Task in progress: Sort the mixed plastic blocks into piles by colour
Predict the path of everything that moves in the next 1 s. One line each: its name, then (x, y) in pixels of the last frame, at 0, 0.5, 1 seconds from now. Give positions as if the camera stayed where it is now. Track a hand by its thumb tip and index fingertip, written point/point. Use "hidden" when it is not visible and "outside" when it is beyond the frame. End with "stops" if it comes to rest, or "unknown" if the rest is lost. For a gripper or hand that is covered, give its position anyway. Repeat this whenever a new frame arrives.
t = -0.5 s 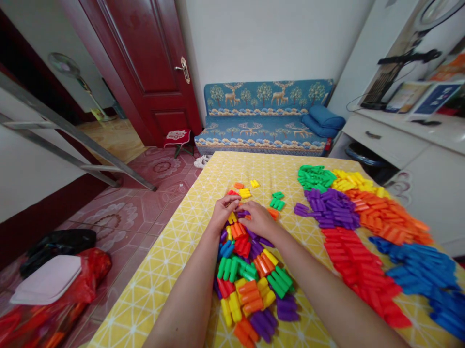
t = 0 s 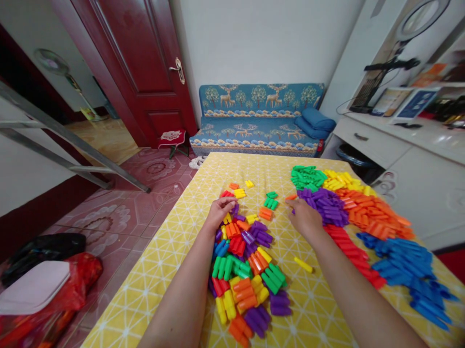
right hand: (291, 212)/(286, 202) (296, 204)/(290, 197) (289, 201)/(287, 200)

